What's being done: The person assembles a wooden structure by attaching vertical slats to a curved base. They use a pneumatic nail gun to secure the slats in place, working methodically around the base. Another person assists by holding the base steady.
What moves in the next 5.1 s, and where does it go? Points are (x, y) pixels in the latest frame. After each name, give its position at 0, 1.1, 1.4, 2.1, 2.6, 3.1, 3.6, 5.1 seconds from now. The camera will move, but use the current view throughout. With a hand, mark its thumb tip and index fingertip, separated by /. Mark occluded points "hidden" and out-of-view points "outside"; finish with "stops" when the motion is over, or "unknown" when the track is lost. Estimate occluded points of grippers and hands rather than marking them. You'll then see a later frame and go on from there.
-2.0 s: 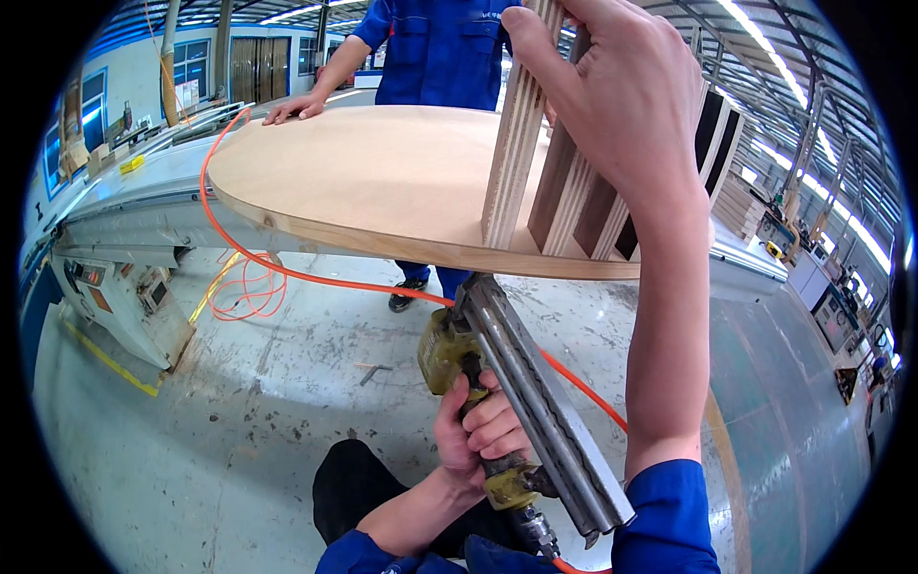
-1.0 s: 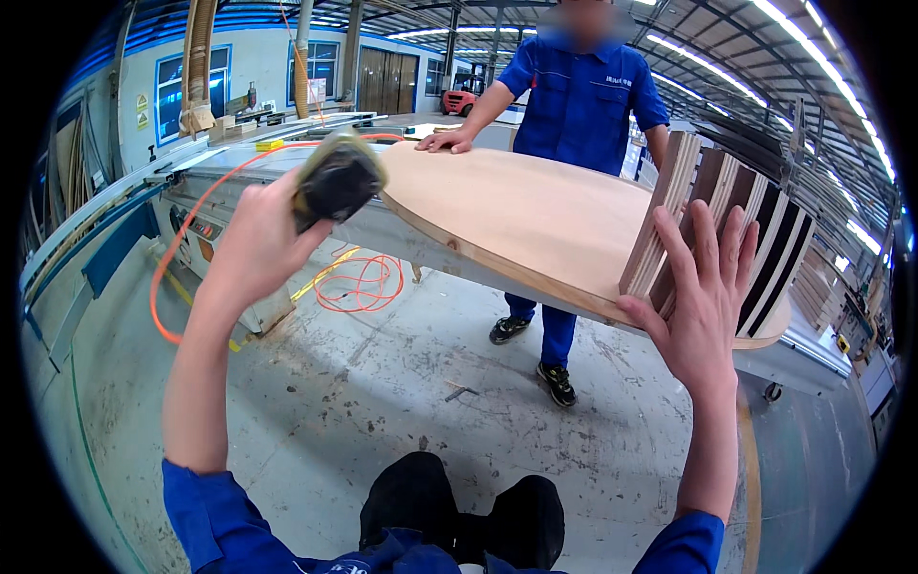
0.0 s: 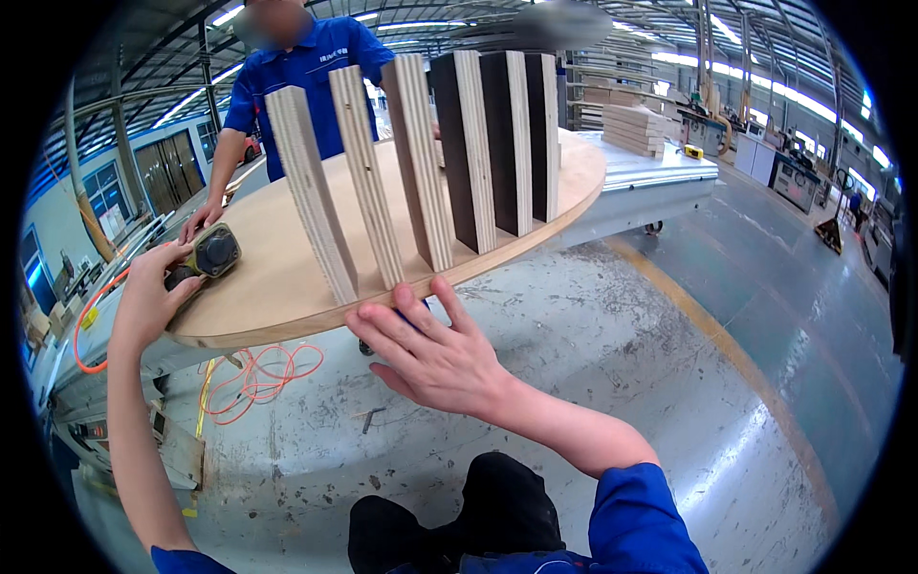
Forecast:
yellow-green pneumatic nail gun: (198, 261) (180, 283) stops
left hand: (197, 282)/(189, 246) (252, 327)/(220, 306) (252, 326)/(224, 306) (260, 325)/(228, 305) (267, 324)/(232, 308) (272, 324)/(236, 306) (286, 330)/(249, 309) (251, 325)/(224, 305)
right hand: (384, 363)/(350, 316) (539, 222)/(542, 213) (547, 214)/(548, 212) (389, 347)/(425, 275) (458, 301)/(491, 242) (588, 232)/(619, 191) (621, 191)/(612, 174) (596, 144)/(584, 143)

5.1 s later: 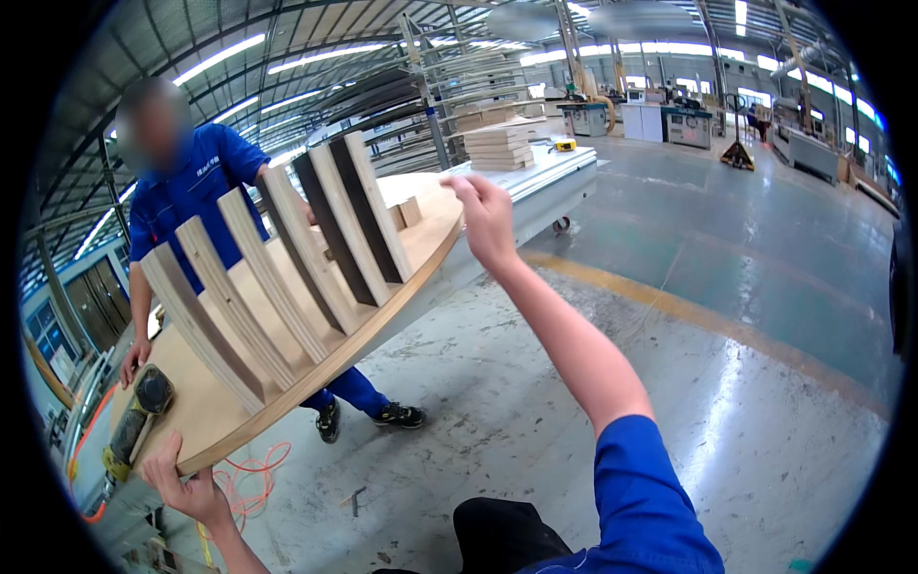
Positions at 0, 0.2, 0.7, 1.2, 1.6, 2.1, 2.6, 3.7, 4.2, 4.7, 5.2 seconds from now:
brown-faced plywood slat: (410, 212) (410, 212) (416, 207) (438, 91) (78, 415) (112, 446) (138, 439) (134, 455) (153, 455) (149, 469) (136, 435)
left hand: (203, 447)/(175, 435) (201, 450)/(174, 438) (209, 447)/(179, 437) (218, 446)/(185, 434) (196, 460)/(105, 412) (180, 436)/(129, 392) (180, 435)/(156, 370) (151, 413)/(148, 364) (135, 404)/(140, 360) (135, 416)/(141, 364) (138, 433)/(133, 358)
right hand: (444, 188)/(436, 190) (396, 196)/(402, 174) (412, 223)/(416, 200) (521, 86)/(510, 74) (192, 237)/(181, 238) (201, 341)/(193, 326) (242, 475)/(196, 408) (221, 535)/(184, 512) (235, 525)/(223, 487) (228, 522)/(226, 516) (231, 484)/(231, 477)

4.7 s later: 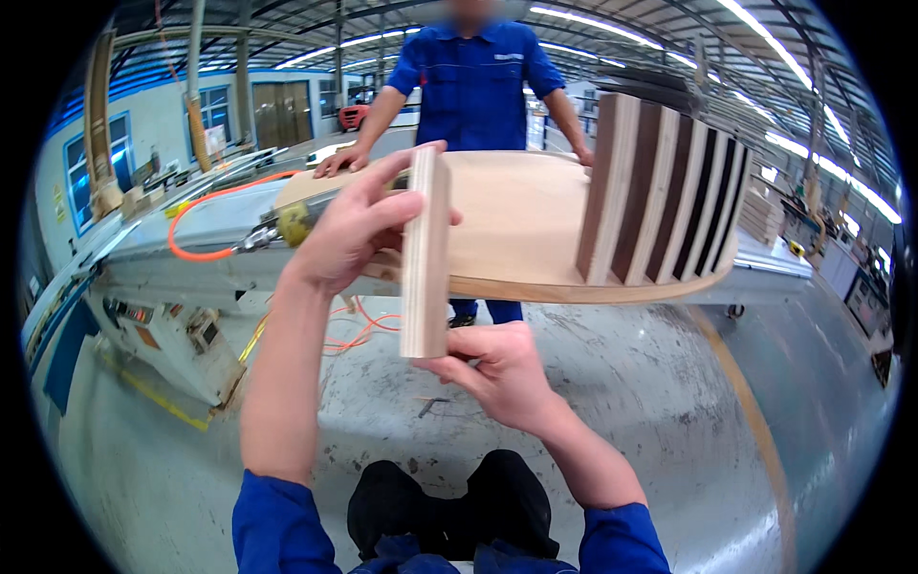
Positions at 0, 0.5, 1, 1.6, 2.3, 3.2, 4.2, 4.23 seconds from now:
brown-faced plywood slat: (425, 253) (462, 211) (521, 174) (550, 175) (562, 179) (564, 180) (557, 177) (556, 178)
left hand: (422, 193)/(438, 157) (457, 209)/(462, 144) (507, 147)/(544, 130) (550, 245)/(538, 211) (559, 276)/(549, 224) (542, 286)/(532, 247) stops
right hand: (421, 359)/(421, 351) (469, 326)/(478, 320) (631, 264)/(638, 308) (659, 70)/(666, 113) (578, 123)/(575, 95) (586, 178)/(578, 151) (555, 190)/(560, 127) (558, 191)/(562, 129)

